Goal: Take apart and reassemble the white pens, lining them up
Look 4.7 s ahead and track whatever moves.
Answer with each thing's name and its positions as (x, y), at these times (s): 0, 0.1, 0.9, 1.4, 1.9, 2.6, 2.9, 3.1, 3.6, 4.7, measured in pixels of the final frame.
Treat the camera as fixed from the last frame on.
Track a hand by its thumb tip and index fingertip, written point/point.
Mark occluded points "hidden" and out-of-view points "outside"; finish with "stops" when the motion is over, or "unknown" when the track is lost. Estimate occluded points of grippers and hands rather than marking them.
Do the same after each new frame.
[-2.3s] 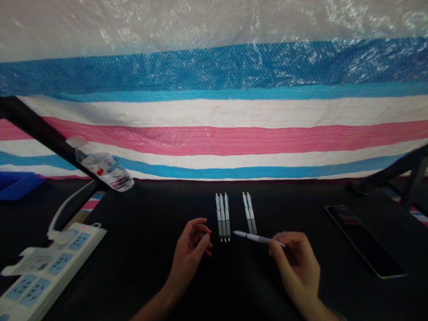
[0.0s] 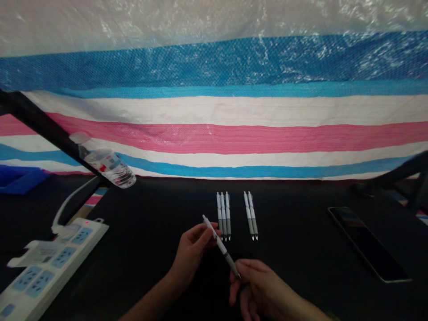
white pen with grey grip: (221, 246) (221, 246) (211, 240) (219, 245) (223, 249) (222, 245) (221, 245) (222, 246) (217, 246) (216, 246)
left hand: (213, 227)/(217, 226) (213, 228)/(217, 226) (194, 214)/(196, 211) (208, 225)/(211, 224) (218, 236)/(218, 233) (216, 234)/(216, 230) (216, 234)/(216, 230) (217, 235)/(216, 232) (213, 228)/(207, 210) (213, 226)/(205, 214)
right hand: (236, 261)/(230, 276) (235, 264)/(229, 272) (233, 277)/(239, 277) (234, 273)/(239, 275) (238, 260)/(235, 280) (236, 261)/(237, 275) (236, 262)/(236, 274) (239, 257)/(237, 280) (238, 258)/(225, 271) (236, 267)/(226, 275)

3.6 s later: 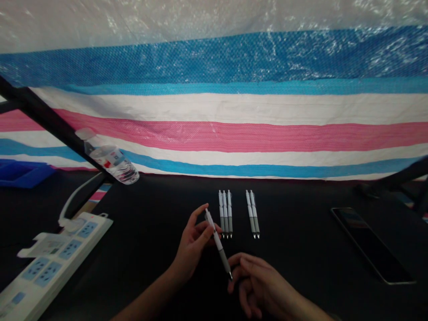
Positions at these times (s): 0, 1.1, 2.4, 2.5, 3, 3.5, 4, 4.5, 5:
white pen with grey grip: (219, 243) (218, 243) (219, 214) stops
white pen with grey grip: (251, 214) (251, 214) (251, 214) (251, 214) (251, 214) (251, 214) (248, 225) (229, 251) (223, 251)
left hand: (215, 225)/(209, 207) (215, 223)/(207, 212) (219, 202)/(216, 188) (218, 205)/(215, 192) (214, 225)/(212, 210) (225, 258)/(231, 245) (221, 250)/(225, 241) (215, 239)/(215, 230) (213, 237)/(214, 235)
right hand: (239, 255)/(227, 268) (237, 264)/(227, 272) (245, 249)/(238, 253) (246, 246)/(239, 257) (256, 238)/(247, 240) (258, 240)/(242, 231) (253, 249)/(244, 249) (251, 257)/(256, 259) (238, 264)/(224, 286)

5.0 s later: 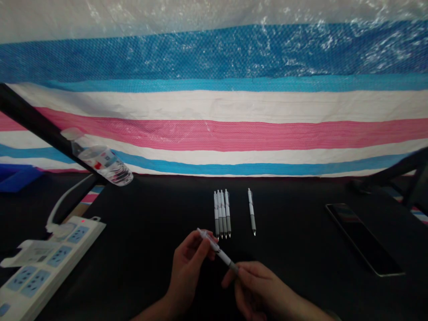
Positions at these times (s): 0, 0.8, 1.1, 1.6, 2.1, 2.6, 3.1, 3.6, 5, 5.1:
white pen with grey grip: (220, 252) (222, 251) (222, 250) (219, 249) (217, 247) (217, 248) (217, 249) (207, 242) (216, 249) (217, 250)
left hand: (210, 238)/(211, 235) (212, 236)/(214, 236) (212, 236)/(214, 236) (209, 230)/(211, 229) (208, 227)/(211, 225) (207, 226)/(209, 225) (207, 226)/(209, 226) (189, 213)/(190, 213) (204, 231)/(207, 230) (205, 230)/(207, 230)
right hand: (236, 264)/(222, 286) (235, 264)/(228, 285) (235, 266)/(229, 287) (235, 260)/(222, 284) (233, 265)/(230, 273) (231, 267)/(229, 276) (229, 272)/(232, 280) (230, 285)/(236, 281) (232, 262)/(233, 280) (236, 255)/(229, 280)

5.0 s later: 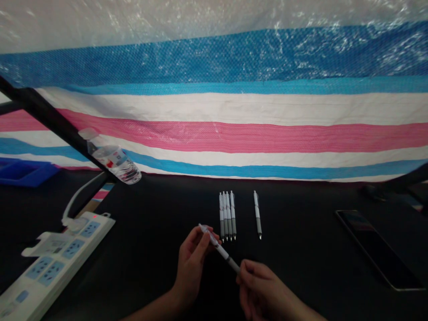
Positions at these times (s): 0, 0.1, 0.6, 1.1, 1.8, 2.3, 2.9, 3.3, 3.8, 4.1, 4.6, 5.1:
white pen with grey grip: (221, 250) (222, 251) (222, 250) (222, 247) (222, 250) (220, 245) (221, 244) (220, 243) (218, 226) (217, 216) stops
left hand: (209, 231)/(212, 231) (210, 231)/(212, 231) (211, 231)/(213, 231) (209, 230)/(212, 231) (212, 233)/(216, 233) (220, 233)/(210, 209) (222, 232)/(211, 215) (220, 230)/(209, 214) (219, 213)/(210, 198) (219, 206)/(215, 190) (215, 228)/(212, 210) (219, 229)/(215, 210)
right hand: (238, 264)/(237, 283) (241, 257)/(233, 283) (236, 273)/(240, 281) (238, 266)/(240, 283) (239, 265)/(239, 290) (237, 265)/(227, 270) (235, 266)/(229, 270) (235, 265)/(230, 271) (235, 265)/(230, 268) (235, 264)/(231, 267) (269, 240)/(247, 225) (260, 237)/(250, 236)

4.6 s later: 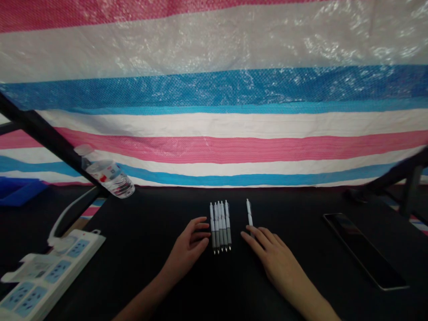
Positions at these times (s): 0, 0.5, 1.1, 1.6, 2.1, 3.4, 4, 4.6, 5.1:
white pen with grey grip: (251, 221) (252, 225) (246, 249) (228, 265) (228, 270) (224, 260) (225, 255) (226, 256) (222, 264)
left hand: (209, 239)/(207, 221) (213, 239)/(209, 220) (222, 269)/(219, 242) (215, 265)/(208, 268) (213, 265)/(207, 272) (205, 262)/(203, 263) (195, 252)/(194, 256) (198, 254)/(196, 258) (205, 265)/(201, 266)
right hand: (263, 249)/(241, 234) (254, 246)/(244, 245) (267, 240)/(271, 251) (246, 258)/(238, 268) (249, 273)/(243, 274) (250, 256)/(250, 280) (269, 256)/(268, 261) (263, 256)/(262, 260) (249, 266)/(247, 288)

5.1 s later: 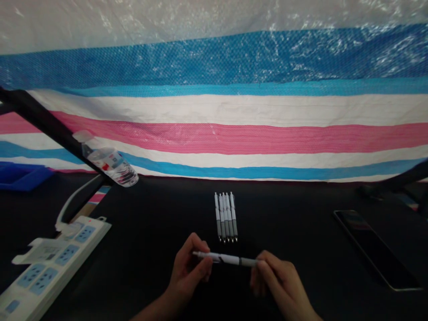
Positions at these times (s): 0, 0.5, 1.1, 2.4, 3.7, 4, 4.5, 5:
white pen with grey grip: (227, 259) (226, 258) (226, 257) (217, 249) (214, 247) (212, 236) (214, 217) (216, 218)
left hand: (209, 257)/(205, 257) (205, 252)/(202, 254) (206, 251)/(205, 252) (214, 234)/(207, 218) (210, 229)/(202, 216) (210, 222)/(201, 206) (213, 212)/(210, 195) (213, 223)/(217, 216)
right hand: (255, 260)/(251, 280) (254, 257)/(247, 279) (248, 265)/(249, 281) (238, 279)/(230, 276) (238, 277)/(230, 277) (238, 273)/(230, 271) (247, 255)/(239, 253) (255, 245)/(244, 230)

